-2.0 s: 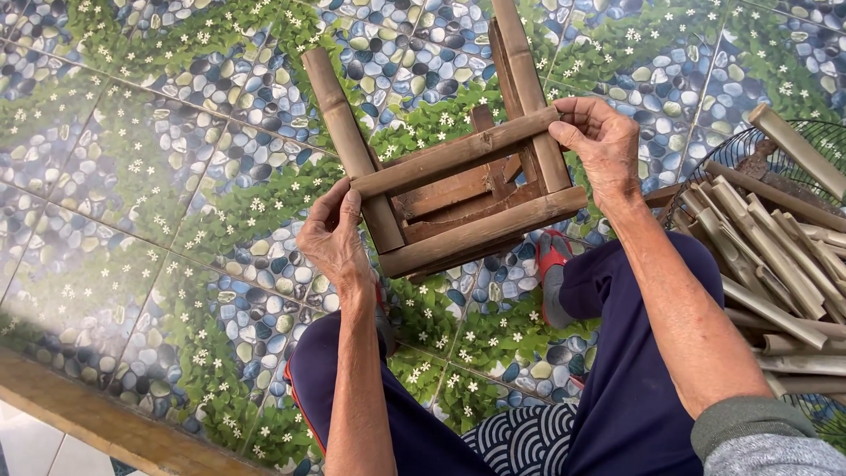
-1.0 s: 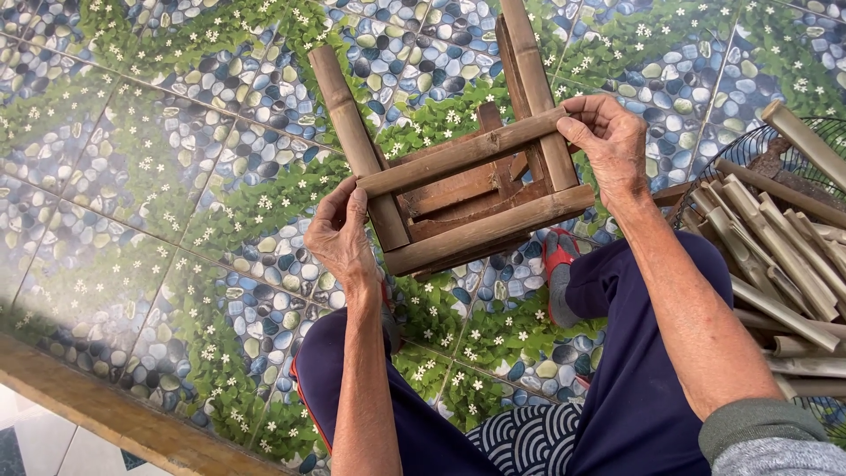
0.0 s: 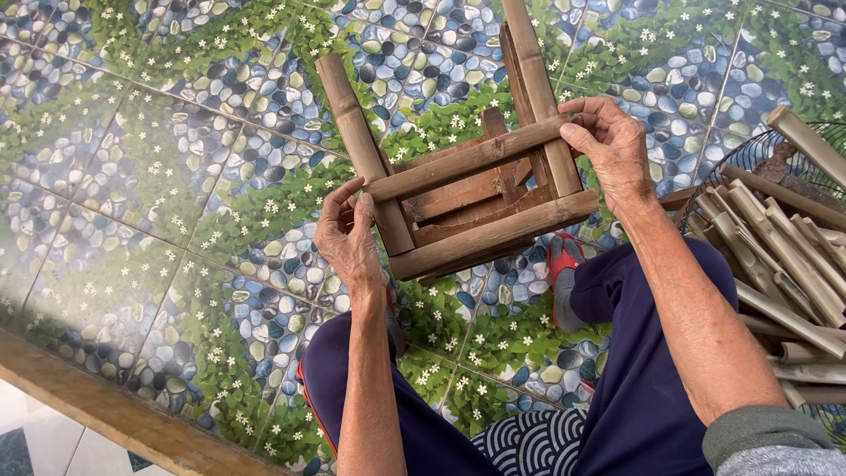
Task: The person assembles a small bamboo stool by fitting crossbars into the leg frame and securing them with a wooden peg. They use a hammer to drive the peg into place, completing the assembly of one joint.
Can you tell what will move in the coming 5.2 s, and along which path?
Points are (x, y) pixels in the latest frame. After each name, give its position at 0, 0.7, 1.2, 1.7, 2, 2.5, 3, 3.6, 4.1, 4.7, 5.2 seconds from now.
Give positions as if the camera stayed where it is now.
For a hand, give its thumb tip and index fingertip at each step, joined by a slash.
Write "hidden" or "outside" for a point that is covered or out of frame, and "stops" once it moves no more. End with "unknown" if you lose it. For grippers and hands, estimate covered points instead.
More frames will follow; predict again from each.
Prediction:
split bamboo crossbar: (467, 160) (498, 147) (491, 160) (480, 169) (472, 175) (468, 173) (461, 176) (463, 189) (465, 191) (464, 191) (471, 173)
left hand: (368, 193)/(358, 183) (386, 190)/(383, 174) (387, 199)/(385, 183) (386, 206)/(380, 192) (382, 208)/(376, 196) (378, 201)/(367, 191) (376, 203)/(366, 193) (377, 218)/(370, 205) (381, 220)/(374, 207) (380, 221)/(371, 207) (384, 197)/(373, 189)
right hand: (560, 126)/(565, 107) (590, 123)/(591, 98) (580, 140)/(579, 114) (570, 150)/(568, 125) (562, 143)/(564, 126) (558, 144)/(563, 125) (557, 144)/(561, 126) (565, 164)/(566, 146) (570, 166)/(570, 148) (570, 165)/(570, 148) (565, 141)/(567, 121)

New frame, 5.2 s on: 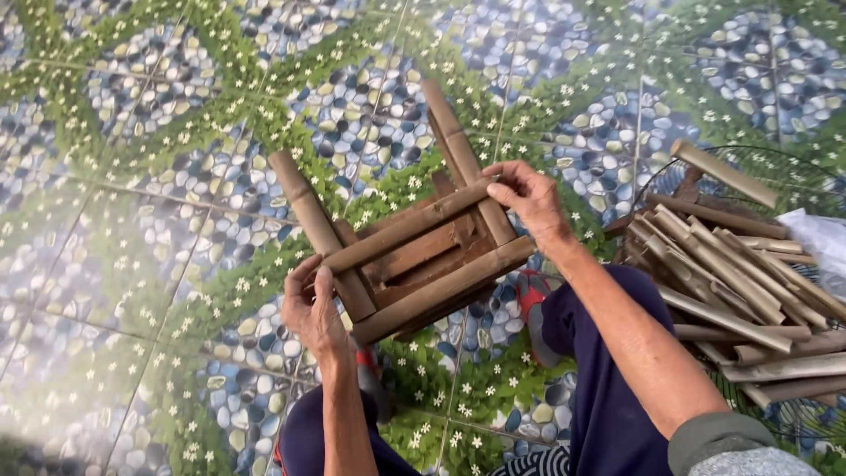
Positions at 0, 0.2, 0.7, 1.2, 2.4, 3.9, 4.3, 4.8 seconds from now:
split bamboo crossbar: (407, 227) (405, 221) (405, 220) (404, 218) (412, 210) (402, 205) stops
split bamboo crossbar: (444, 290) (444, 290) (444, 290) (444, 290) (444, 290) (449, 269) stops
left hand: (327, 264)/(316, 258) (321, 261)/(310, 253) (320, 260)/(310, 253) (318, 265)/(311, 252) (317, 263)/(309, 248) (359, 309)/(337, 301) stops
right hand: (482, 187)/(481, 170) (482, 181)/(482, 164) (481, 177)/(483, 161) (485, 182)/(482, 163) (486, 177)/(485, 155) (509, 215)/(512, 208) stops

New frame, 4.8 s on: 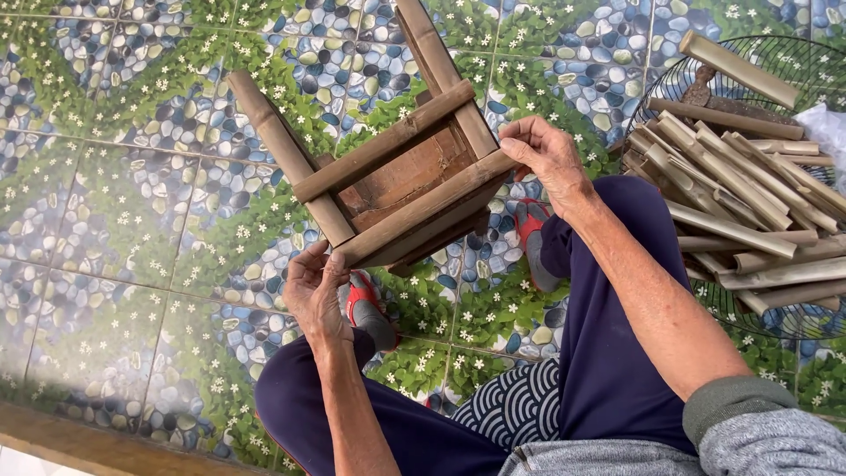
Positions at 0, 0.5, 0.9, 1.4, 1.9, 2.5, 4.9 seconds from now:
left hand: (339, 250)/(322, 246) (338, 250)/(324, 250) (336, 249)/(324, 251) (335, 247)/(323, 250) (334, 246)/(324, 249) (331, 246)/(323, 250) (283, 239)/(292, 235)
right hand: (500, 141)/(502, 132) (497, 142)/(499, 136) (496, 143)/(501, 138) (495, 142)/(500, 137) (497, 141)/(501, 137) (497, 143)/(500, 139) outside

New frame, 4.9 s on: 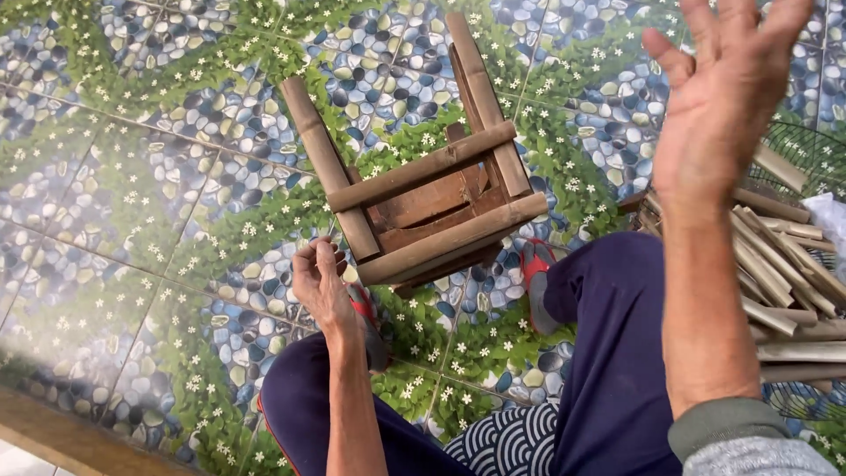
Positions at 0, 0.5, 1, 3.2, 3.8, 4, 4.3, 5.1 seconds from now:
split bamboo crossbar: (452, 239) (452, 239) (452, 239) (452, 239) (452, 239) (452, 239) (452, 239) (453, 221)
left hand: (321, 244)/(328, 242) (348, 235)/(329, 224) (356, 237)/(331, 223) (341, 217)/(331, 204) (346, 218)/(330, 205) (344, 219)/(327, 205) (343, 232)/(332, 215) (371, 253)/(349, 238)
right hand: (718, 59)/outside (510, 159)/(526, 126) (507, 172)/(526, 135) unknown

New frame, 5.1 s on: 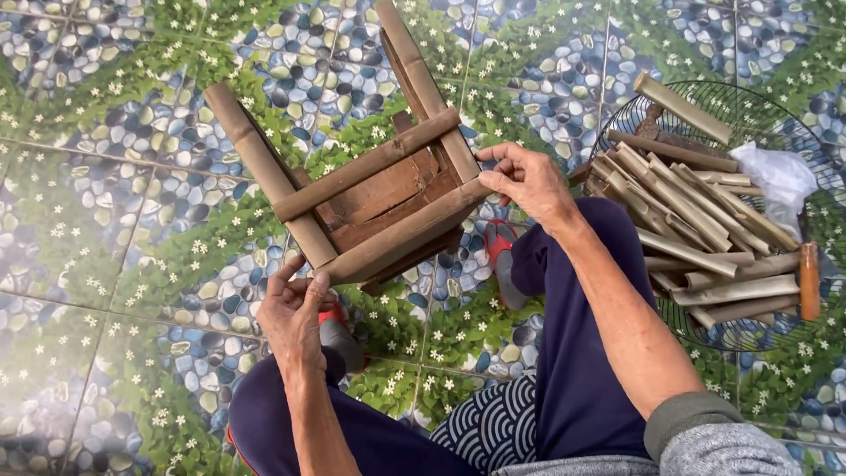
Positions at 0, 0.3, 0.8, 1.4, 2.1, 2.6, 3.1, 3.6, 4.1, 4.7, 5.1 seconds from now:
split bamboo crossbar: (403, 231) (403, 238) (408, 239) (415, 239) (412, 237) (419, 229) (409, 227) (408, 224) (402, 224) (393, 248) (390, 229)
bamboo leg piece: (270, 175) (270, 175) (270, 175) (270, 175) (270, 175) (270, 175) (278, 178) (251, 184) stops
bamboo leg piece: (427, 90) (427, 90) (427, 90) (437, 107) (441, 110) (415, 100) stops
left hand: (324, 276)/(298, 263) (324, 280)/(298, 267) (324, 278)/(297, 266) (328, 280)/(305, 263) (325, 276)/(299, 262) (329, 274)/(307, 256) (323, 270)/(303, 251) (321, 263)/(301, 250) (315, 267)/(292, 256) (312, 296)/(299, 284) (326, 271)/(325, 276)
right hand: (479, 176)/(481, 157) (478, 182)/(480, 162) (479, 163)/(484, 148) (379, 47)/(399, 21) (395, 54)/(411, 39) (266, 82)/(273, 48) (231, 132)/(245, 110) (380, 112)/(372, 83) (480, 169)/(481, 153) (476, 209)/(476, 190) (466, 174)/(475, 169)

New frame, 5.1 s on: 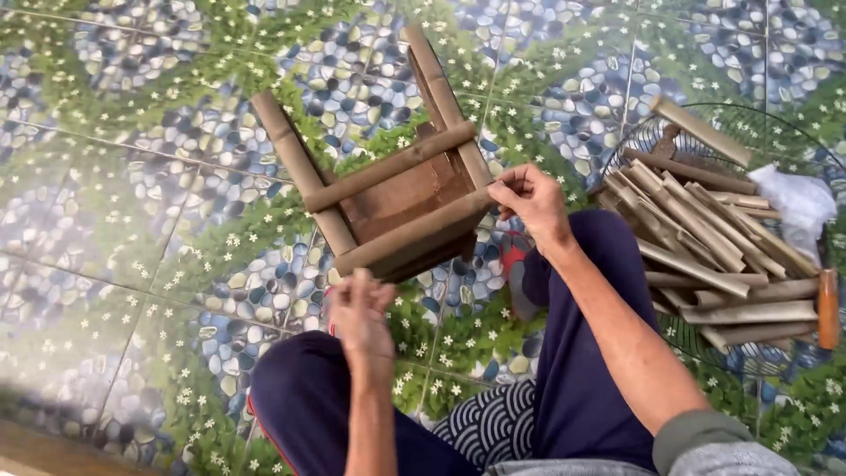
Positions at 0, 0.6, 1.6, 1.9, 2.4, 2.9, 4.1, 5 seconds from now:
left hand: (356, 265)/(354, 271) (391, 254)/(402, 262) (392, 255)/(402, 268) (392, 255)/(401, 267) (394, 260)/(406, 270) (421, 254)/(413, 239) (427, 234)/(422, 217) (426, 240)/(423, 221)
right hand: (489, 183)/(498, 180) (484, 193)/(494, 185) (489, 195)/(496, 188) (489, 194)/(495, 188) (488, 194)/(496, 187) (491, 196)/(499, 191) (464, 251)/(465, 234) (658, 183)/(657, 183)

